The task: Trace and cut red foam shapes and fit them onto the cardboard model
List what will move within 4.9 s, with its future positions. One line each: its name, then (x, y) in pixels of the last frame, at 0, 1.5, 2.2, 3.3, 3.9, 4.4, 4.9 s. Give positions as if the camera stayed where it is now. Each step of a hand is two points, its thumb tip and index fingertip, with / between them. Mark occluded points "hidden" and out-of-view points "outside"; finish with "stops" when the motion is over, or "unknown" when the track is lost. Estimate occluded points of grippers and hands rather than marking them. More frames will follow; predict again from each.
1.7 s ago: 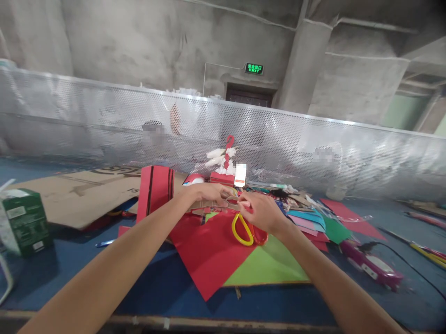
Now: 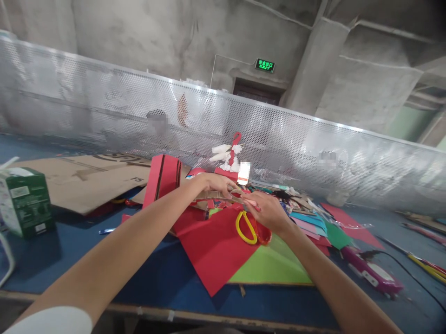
red foam piece with hook shape: hidden (262, 213) (234, 177) (207, 194) (225, 179) (247, 185) (243, 193)
red-covered cardboard model: (164, 180) (164, 180) (155, 183) (182, 176) stops
pale pink pen: (250, 202) (263, 188) (251, 197) (252, 194) (223, 212) stops
left hand: (230, 202)/(244, 195) (233, 203)/(245, 196) (233, 182)/(236, 177) (209, 194)/(213, 191) (235, 176)/(230, 173) (251, 174)/(242, 174) unknown
right hand: (247, 202)/(241, 199) (260, 188)/(253, 185) (246, 201)/(245, 196) (247, 194)/(246, 192) (237, 202)/(234, 198) (246, 190)/(245, 195) (247, 203)/(248, 209)

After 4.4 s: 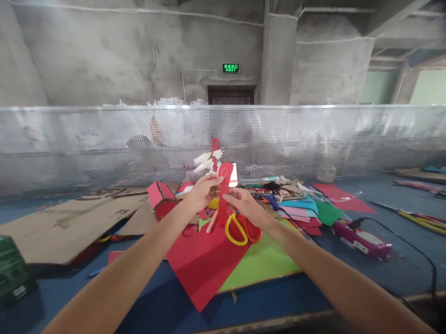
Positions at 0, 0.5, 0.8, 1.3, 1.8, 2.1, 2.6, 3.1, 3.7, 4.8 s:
scissors with yellow and red handles: (238, 225) (238, 225) (238, 225) (238, 225) (237, 224) (244, 207) (244, 204) (233, 205) stops
red foam piece with hook shape: (224, 190) (224, 198) (222, 202) (223, 198) (216, 194) (199, 189) (199, 184) (205, 185) stops
right hand: (223, 195)/(225, 200) (229, 207)/(233, 212) (230, 207)/(233, 213) (236, 199)/(238, 200) (235, 225)/(237, 216) (243, 210)/(245, 209) (243, 212)/(246, 215) (230, 208)/(236, 212) (229, 209)/(236, 211) (232, 206)/(235, 214)

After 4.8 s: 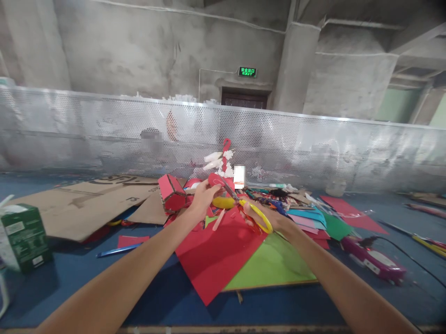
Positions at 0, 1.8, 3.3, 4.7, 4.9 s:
red foam piece with hook shape: (218, 184) (219, 188) (222, 189) (229, 199) (229, 198)
left hand: (223, 185)/(221, 184) (221, 187)/(219, 189) (221, 188)/(218, 192) (222, 192)/(219, 194) (222, 188)/(217, 192)

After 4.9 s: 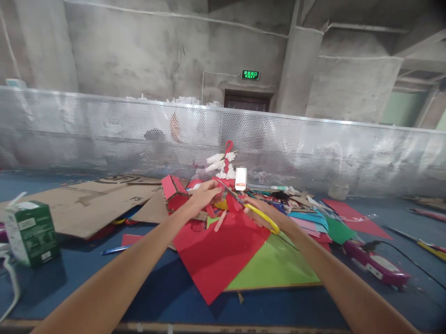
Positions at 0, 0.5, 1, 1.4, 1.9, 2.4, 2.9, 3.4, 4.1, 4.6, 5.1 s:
red foam piece with hook shape: (231, 199) (230, 201) (226, 200) (222, 198) (222, 204) (220, 200) (221, 185) (219, 182) (217, 186) stops
left hand: (224, 189)/(219, 193) (225, 187)/(221, 191) (224, 186)/(219, 189) (224, 190)/(219, 193) (226, 196)/(223, 199) (224, 191)/(220, 190) (227, 186)/(221, 182) (227, 183)/(222, 183) (224, 186)/(221, 186) stops

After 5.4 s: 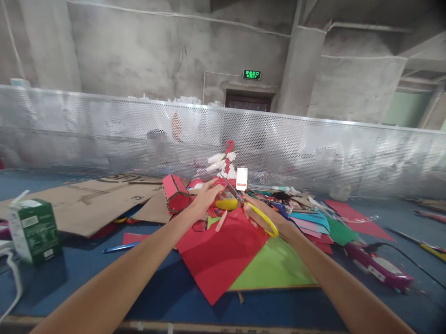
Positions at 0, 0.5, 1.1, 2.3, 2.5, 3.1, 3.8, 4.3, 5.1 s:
scissors with yellow and red handles: (249, 206) (250, 207) (249, 206) (250, 208) (251, 208) (251, 207) (248, 210) (248, 210) (254, 244)
red foam piece with hook shape: (221, 187) (220, 188) (220, 188) (220, 193) (219, 193) (220, 192) (217, 192) (217, 192) (209, 198)
left hand: (225, 188)/(223, 188) (226, 187)/(225, 189) (225, 185)/(223, 189) (223, 192)/(222, 195) (224, 192)/(222, 196) (223, 187)/(222, 193) (224, 185)/(223, 192) (223, 186)/(223, 192) (205, 199)/(205, 197)
right hand: (241, 208)/(238, 206) (241, 209)/(243, 211) (242, 208)/(240, 208) (242, 210)/(240, 210) (241, 211)/(240, 210) (242, 209)/(242, 211) (240, 207)/(241, 214) (237, 207)/(240, 212) (261, 251)/(247, 239)

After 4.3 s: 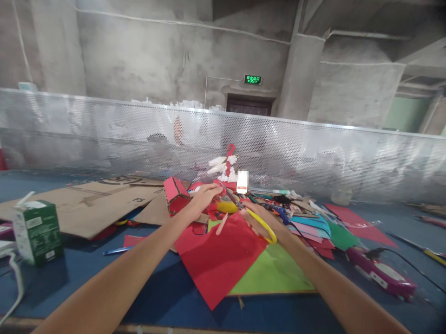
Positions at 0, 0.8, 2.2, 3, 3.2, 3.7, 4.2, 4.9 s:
scissors with yellow and red handles: (249, 213) (254, 248) stops
red foam piece with hook shape: (218, 195) (209, 201) (253, 212) (256, 215) (260, 215) (263, 217) (248, 218) (242, 221)
left hand: (224, 189)/(224, 195) (206, 202)/(206, 200) (229, 218)/(227, 216) (233, 223)/(238, 222) (224, 216)/(224, 219) (230, 216)/(227, 220) (228, 208)/(230, 214) (226, 223)/(231, 214)
right hand: (238, 210)/(240, 215) (262, 255)/(248, 243) (273, 184)/(273, 187) (268, 191)/(269, 188) (272, 191)/(271, 186) (272, 190)/(272, 186) (257, 199)/(261, 194) (249, 208)/(251, 202)

